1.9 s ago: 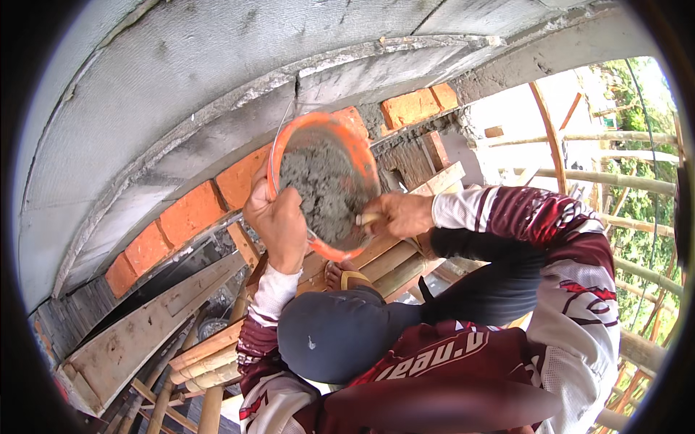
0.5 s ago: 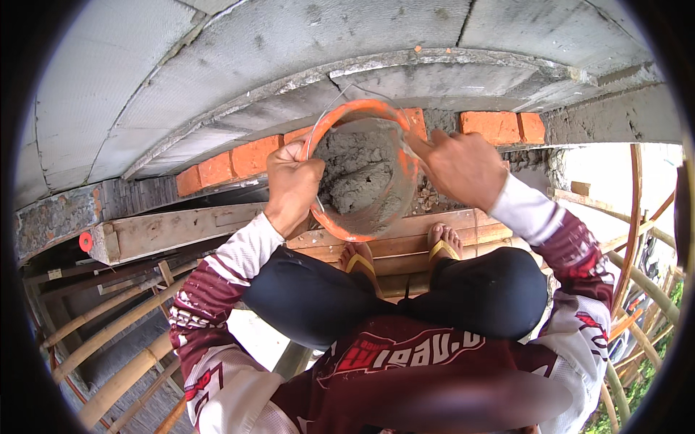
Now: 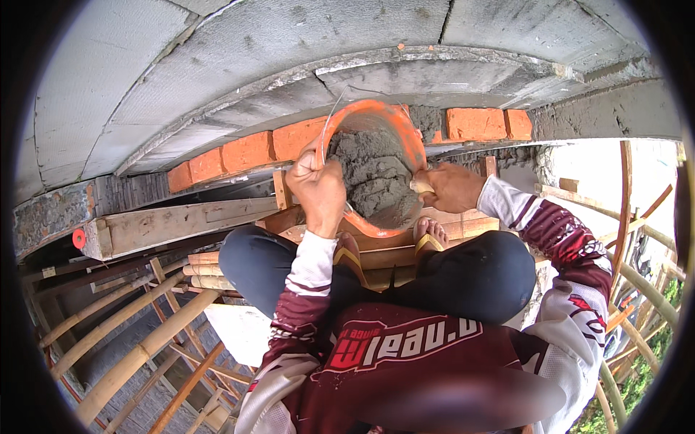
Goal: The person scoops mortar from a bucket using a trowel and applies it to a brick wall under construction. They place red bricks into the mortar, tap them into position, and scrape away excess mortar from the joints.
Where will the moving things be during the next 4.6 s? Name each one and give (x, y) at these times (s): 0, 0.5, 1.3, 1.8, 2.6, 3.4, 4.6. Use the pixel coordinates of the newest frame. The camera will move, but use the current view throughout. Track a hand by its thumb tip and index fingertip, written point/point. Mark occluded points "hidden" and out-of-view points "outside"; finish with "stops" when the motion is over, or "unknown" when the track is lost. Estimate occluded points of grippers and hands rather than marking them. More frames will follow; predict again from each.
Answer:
orange mortar bucket: (371, 168) (383, 176) (383, 170) (383, 174) (376, 185) (382, 171) (393, 186)
wooden-handled trowel: (408, 187) (410, 195) (414, 190) (397, 215) (482, 131) (396, 203) (488, 171)
left hand: (332, 164)/(337, 146) (344, 179)/(348, 171) (347, 175)/(351, 169) (355, 174)/(357, 172) (342, 197)/(343, 202) (346, 175)/(351, 170) (353, 194)/(354, 187)
right hand: (426, 200)/(419, 184) (439, 205)/(421, 190) (436, 202)/(421, 181) (413, 229)/(404, 220) (490, 146)/(487, 128) (414, 214)/(410, 201) (498, 180)/(492, 178)

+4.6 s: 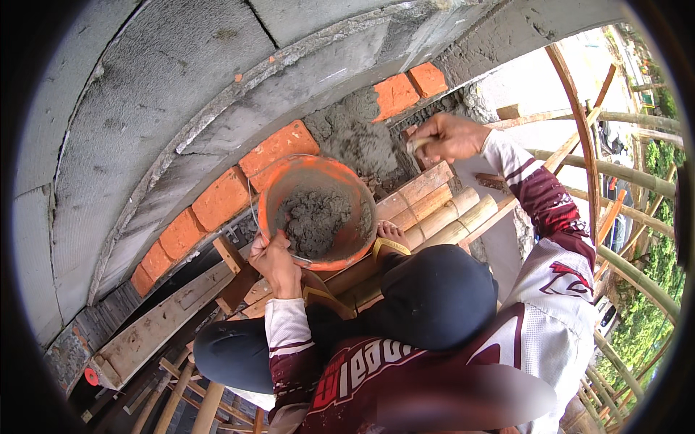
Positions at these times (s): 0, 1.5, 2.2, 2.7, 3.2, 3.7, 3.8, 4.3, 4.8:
orange mortar bucket: (317, 213) (296, 217) (313, 212) (313, 202) (275, 209) (297, 209) (298, 210) (291, 216) (297, 213)
wooden-handled trowel: (408, 150) (323, 243) (437, 107) (348, 173) (315, 212) (323, 234) (335, 218) (386, 112) (366, 137)
left hand: (282, 239)/(278, 234) (264, 236)/(260, 241) (275, 239)/(274, 236) (282, 230)/(282, 234) (264, 239)/(268, 234) (264, 244)/(263, 238) (265, 243)/(262, 243) (263, 246)/(261, 247) (267, 242)/(266, 239)
right hand: (423, 155)/(417, 155) (340, 249)/(332, 240) (452, 109)/(441, 116) (371, 195)/(358, 179) (349, 220)/(318, 203) (354, 241)/(339, 231) (367, 227)/(351, 217) (403, 135)/(397, 117) (374, 143)/(370, 151)

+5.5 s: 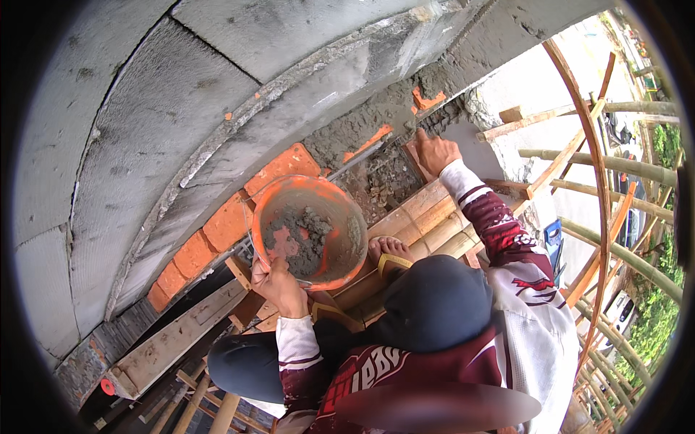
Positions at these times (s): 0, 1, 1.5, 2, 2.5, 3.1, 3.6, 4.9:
orange mortar bucket: (309, 232) (311, 234) (309, 240) (313, 239) (316, 236) (288, 241) (291, 243) (277, 234)
wooden-handled trowel: (415, 125) (374, 148) (416, 120) (443, 113) (432, 105) (344, 167) (370, 172) (301, 252)
left hand: (280, 261)/(279, 259) (280, 262)/(277, 251) (277, 270)/(275, 263) (281, 269)/(278, 260) (282, 266)/(280, 259) (260, 268)/(258, 280) (266, 268)/(265, 269) (251, 277)/(249, 282)
right hand: (414, 145)/(421, 135) (380, 170)/(386, 158) (418, 142)/(429, 137) (453, 118)/(451, 128) (440, 111)/(435, 123) (354, 176)/(359, 169) (383, 185)/(380, 180) (329, 260)/(313, 248)

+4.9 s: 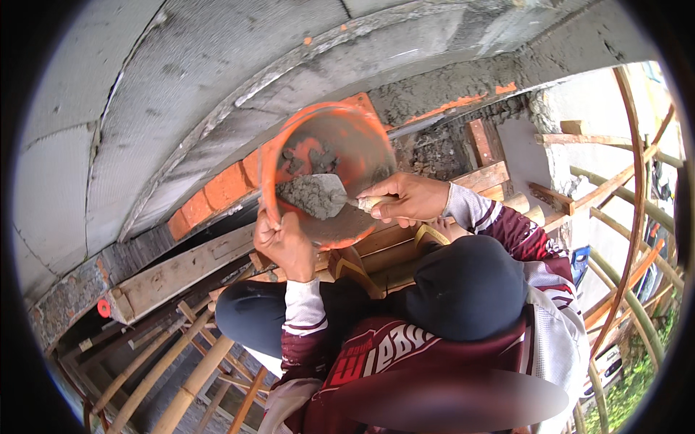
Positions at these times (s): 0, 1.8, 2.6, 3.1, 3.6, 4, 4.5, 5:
orange mortar bucket: (328, 176) (330, 178) (310, 177) (307, 171) (309, 164) (323, 178) (308, 167) (330, 186)
wooden-handled trowel: (347, 201) (365, 146) (338, 143) (343, 156) (349, 129) (349, 218) (387, 131) (372, 214)
left hand: (288, 216)/(285, 220) (298, 209)/(297, 218) (293, 211)/(295, 206) (286, 218)/(286, 208) (303, 210)/(310, 213) (304, 215)/(310, 203) (297, 199)/(299, 192) (292, 209)/(293, 193)
right hand: (376, 215)/(360, 201) (382, 175)/(376, 154) (363, 174)/(356, 150) (364, 188)/(360, 167) (375, 163)/(364, 135) (361, 227)/(360, 225) (412, 170)/(401, 144) (395, 218)/(395, 224)

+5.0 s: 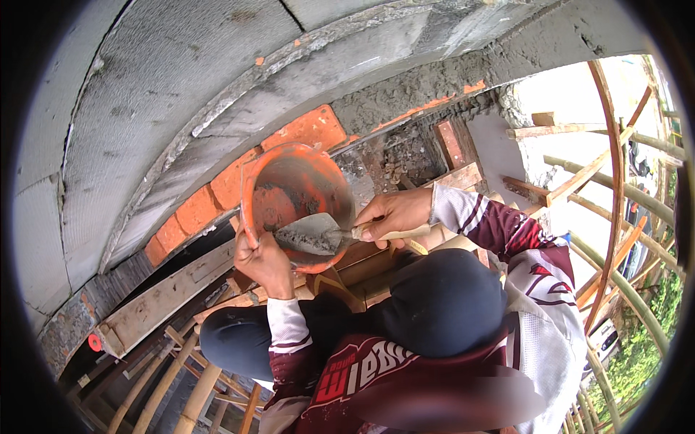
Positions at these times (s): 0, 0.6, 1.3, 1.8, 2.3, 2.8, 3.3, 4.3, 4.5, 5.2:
orange mortar bucket: (298, 207) (291, 209) (279, 207) (284, 210) (299, 205) (304, 203) (308, 206) (316, 206) (307, 208) (309, 211)
wooden-handled trowel: (342, 233) (452, 103) (374, 140) (445, 104) (497, 88) (495, 90) (494, 89) (486, 96) (484, 95) (488, 86)
left hand: (262, 235)/(261, 219) (252, 248)/(251, 244) (245, 244)/(242, 251) (246, 249)/(243, 254) (255, 241)/(253, 248) (261, 240)/(257, 247) (266, 244)/(264, 240) (271, 243)/(269, 241) (265, 247)/(262, 250) (265, 247)/(261, 254)
right hand: (366, 236)/(367, 241) (462, 122)/(460, 111) (381, 156)/(387, 148) (450, 120)/(456, 119) (495, 99)/(499, 107) (505, 89)/(501, 100) (505, 88)/(501, 101) (485, 105)/(491, 109) (489, 106)/(492, 110) (494, 88)/(485, 100)

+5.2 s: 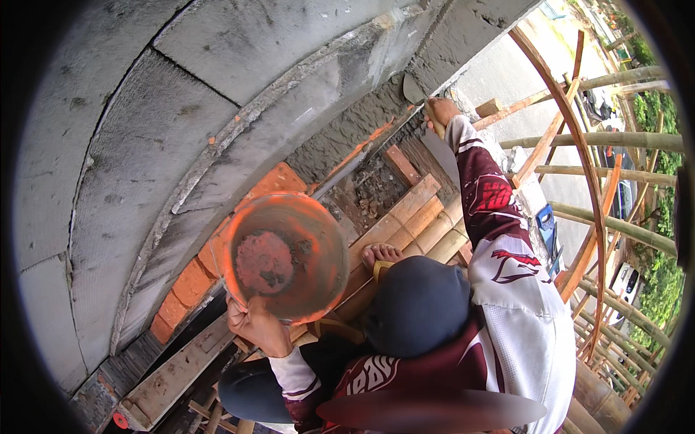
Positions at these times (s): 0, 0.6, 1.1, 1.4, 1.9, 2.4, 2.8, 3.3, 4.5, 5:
orange mortar bucket: (286, 258) (279, 250) (275, 256) (264, 264) (204, 300) (169, 338) (171, 363) (215, 421) outside outside
wooden-handled trowel: (421, 100) (380, 133) (356, 162) (420, 139) (346, 165) (358, 218) (344, 203) hidden hidden hidden
left hand: (256, 299)/(253, 305) (247, 295)/(246, 299) (243, 302)/(241, 305) (231, 313)/(227, 313) (183, 356)/(170, 351) (172, 389)/(157, 382) (188, 404)/(180, 393) (242, 410)/(240, 396) outside (226, 404)/(217, 393)
right hand: (427, 100)/(422, 113) (384, 132)/(383, 143) (365, 172)/(372, 169) (424, 142)/(423, 150) (350, 157)/(343, 162) (364, 230)/(363, 218) (359, 209)/(351, 199) (354, 201)/(349, 186) (313, 198)/(307, 189) (314, 186)/(307, 178)

